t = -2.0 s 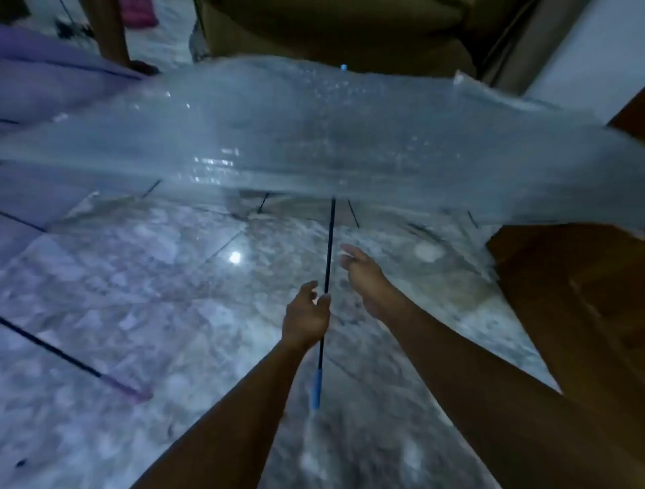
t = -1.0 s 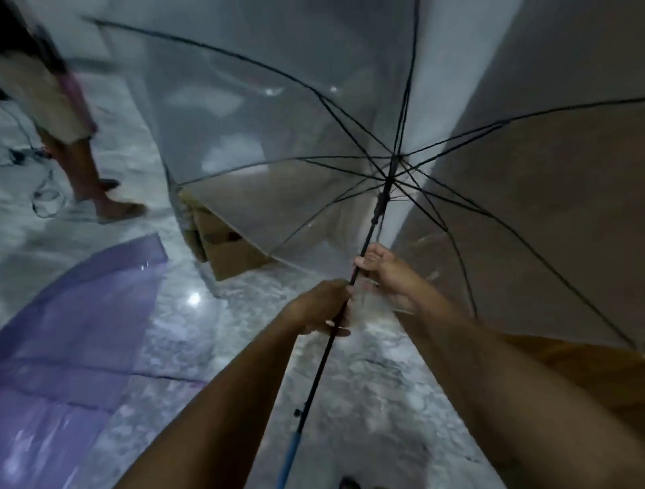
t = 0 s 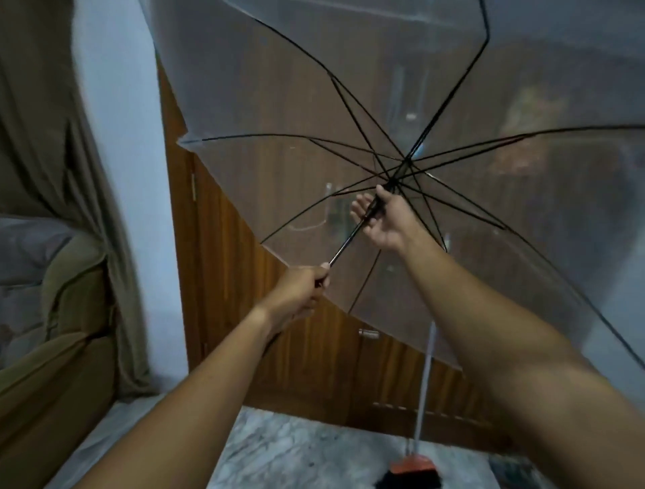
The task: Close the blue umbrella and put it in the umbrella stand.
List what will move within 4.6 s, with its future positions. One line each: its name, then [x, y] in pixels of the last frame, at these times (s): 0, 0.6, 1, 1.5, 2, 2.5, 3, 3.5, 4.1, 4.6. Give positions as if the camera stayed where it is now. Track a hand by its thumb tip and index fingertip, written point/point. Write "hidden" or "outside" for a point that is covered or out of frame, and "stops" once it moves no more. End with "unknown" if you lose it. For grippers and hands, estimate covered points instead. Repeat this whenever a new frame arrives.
clear blue umbrella: [388, 187] [559, 232] outside [622, 220] outside [630, 203] [606, 241] [526, 190] [553, 177] [543, 160]
left hand: [326, 263]/[326, 284] [507, 290]/[524, 321] [525, 380]/[540, 412] [498, 317]/[504, 336] [518, 298]/[529, 333] [520, 292]/[524, 322] [511, 304]/[517, 333] [462, 270]/[465, 303] [474, 278]/[472, 316] [500, 240]/[466, 243]
right hand: [377, 188]/[367, 197] [503, 245]/[517, 264] [583, 242]/[593, 242] [521, 253]/[523, 259] [546, 230]/[572, 231] [544, 241]/[523, 244] [521, 269]/[484, 267] [576, 238]/[546, 279] [514, 185]/[498, 207] [499, 223]/[489, 233]

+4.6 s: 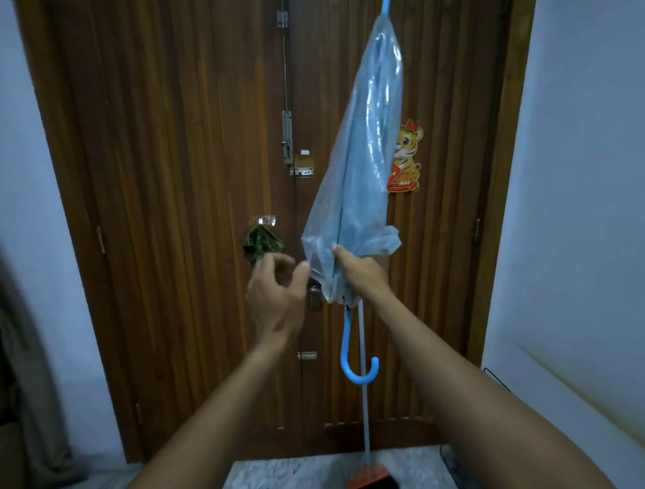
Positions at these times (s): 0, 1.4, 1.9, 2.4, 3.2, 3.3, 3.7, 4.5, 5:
clear blue umbrella: [355, 192] [292, 263] [285, 298] [283, 300] [264, 301] [262, 301] [263, 304] [266, 305] [287, 301]
left hand: [307, 261]/[297, 266] [315, 294]/[307, 238] [300, 288]/[300, 281] [300, 289]/[306, 290] [274, 279]/[286, 287] [274, 278]/[286, 285] [278, 279]/[275, 278] [282, 267]/[290, 270] [301, 263]/[319, 272]
right hand: [333, 243]/[334, 252] [333, 276]/[318, 246] [335, 236]/[365, 201] [327, 251]/[327, 246] [330, 267]/[323, 271] [327, 267]/[318, 268] [312, 271]/[307, 265] [306, 255]/[313, 264] [302, 248]/[309, 254]

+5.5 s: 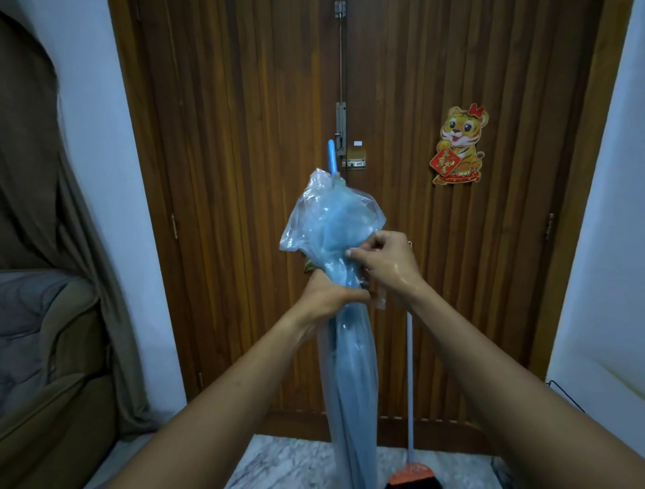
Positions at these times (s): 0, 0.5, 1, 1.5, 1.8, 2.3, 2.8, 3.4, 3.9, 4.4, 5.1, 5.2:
clear blue umbrella: [343, 287] [316, 301] [325, 298] [348, 312] [323, 292] [323, 301] [332, 305] [319, 314] [331, 304] [332, 276] [331, 303] [333, 305]
left hand: [369, 301]/[365, 274] [328, 298]/[334, 278] [327, 286]/[368, 288] [366, 301]/[362, 279] [337, 300]/[338, 274] [329, 308]/[337, 284] [338, 302]/[364, 303] [325, 309]/[333, 293] [334, 304]/[364, 291] [353, 301]/[337, 265] [339, 302]/[350, 266] [333, 304]/[351, 272]
right hand: [345, 253]/[360, 257] [354, 252]/[368, 259] [350, 236]/[364, 245] [342, 248]/[358, 252] [338, 254]/[349, 258] [336, 254]/[355, 269] [345, 254]/[343, 253] [343, 262]/[361, 270] [354, 260]/[348, 266] [322, 267]/[333, 261] [342, 262]/[350, 262] [337, 263]/[349, 263]

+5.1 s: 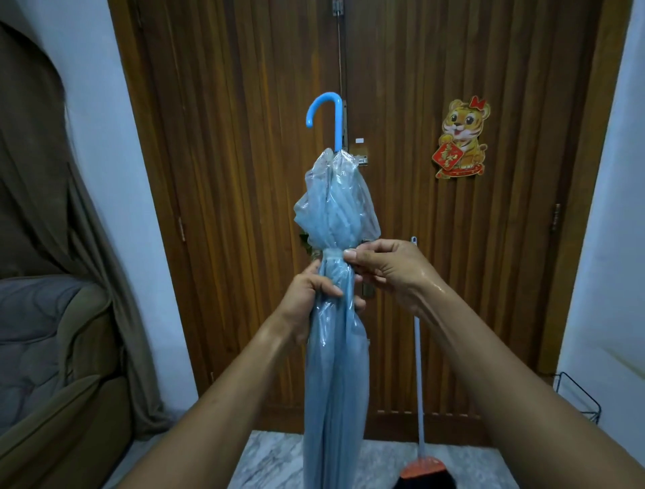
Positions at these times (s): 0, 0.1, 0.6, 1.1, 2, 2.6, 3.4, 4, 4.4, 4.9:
clear blue umbrella: [336, 297] [337, 299] [339, 291] [319, 305] [310, 301] [291, 303] [478, 316] [569, 288] [562, 326] [555, 374]
left hand: [344, 296]/[353, 261] [338, 298]/[355, 267] [356, 292]/[343, 264] [337, 300]/[332, 272] [325, 253]/[345, 261] [308, 263]/[331, 271] [481, 310]/[479, 300] [570, 290]/[567, 286] [568, 324]/[565, 329] [554, 375]/[552, 377]
right hand: [345, 257]/[353, 257] [340, 258]/[352, 258] [334, 258]/[344, 260] [328, 258]/[327, 259] [322, 259]/[323, 266] [311, 263]/[319, 269] [485, 313]/[492, 294] [577, 290]/[581, 280] [565, 331]/[571, 325] [561, 377]/[563, 377]

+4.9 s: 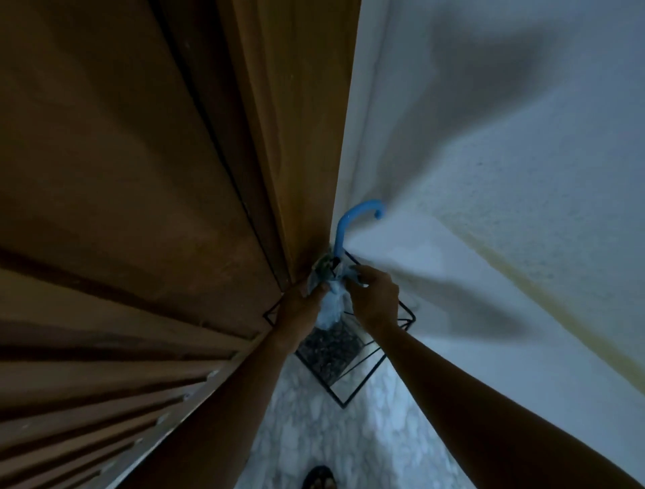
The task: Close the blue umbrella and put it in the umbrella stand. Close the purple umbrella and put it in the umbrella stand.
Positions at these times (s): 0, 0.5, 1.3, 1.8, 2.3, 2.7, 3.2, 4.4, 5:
clear blue umbrella: [332, 284] [335, 289] [340, 274] stops
right hand: [344, 281]/[346, 272] [357, 295]/[356, 275] unknown

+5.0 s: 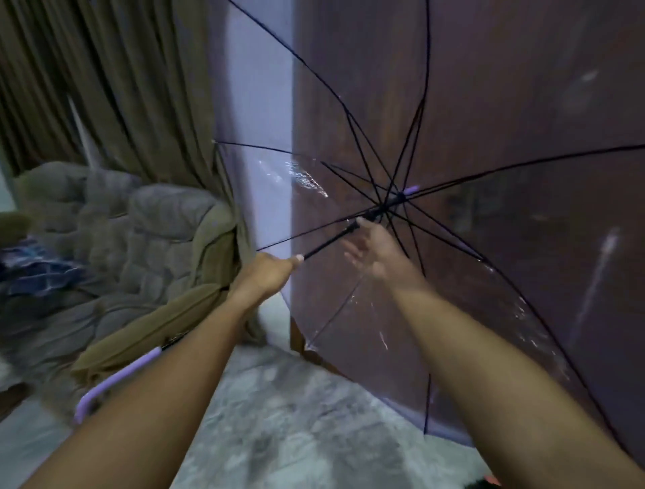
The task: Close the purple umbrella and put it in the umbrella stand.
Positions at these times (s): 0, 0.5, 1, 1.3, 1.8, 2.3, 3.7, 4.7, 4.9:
clear purple umbrella: [383, 207] outside outside outside outside outside [565, 209] [520, 165] [537, 204]
left hand: [305, 255]/[287, 280] [526, 282]/[511, 313] [636, 328]/outside [599, 338]/[613, 369] [576, 297]/[591, 322] [541, 339]/[553, 362] [637, 199]/[545, 221] [552, 198]/[538, 207] [530, 239]/[528, 179]
right hand: [355, 221]/[349, 226] [602, 215]/[597, 233] outside outside [578, 253]/[603, 265] [636, 236]/outside [550, 325]/[569, 323] [555, 265]/[561, 227] [599, 275]/[589, 255]

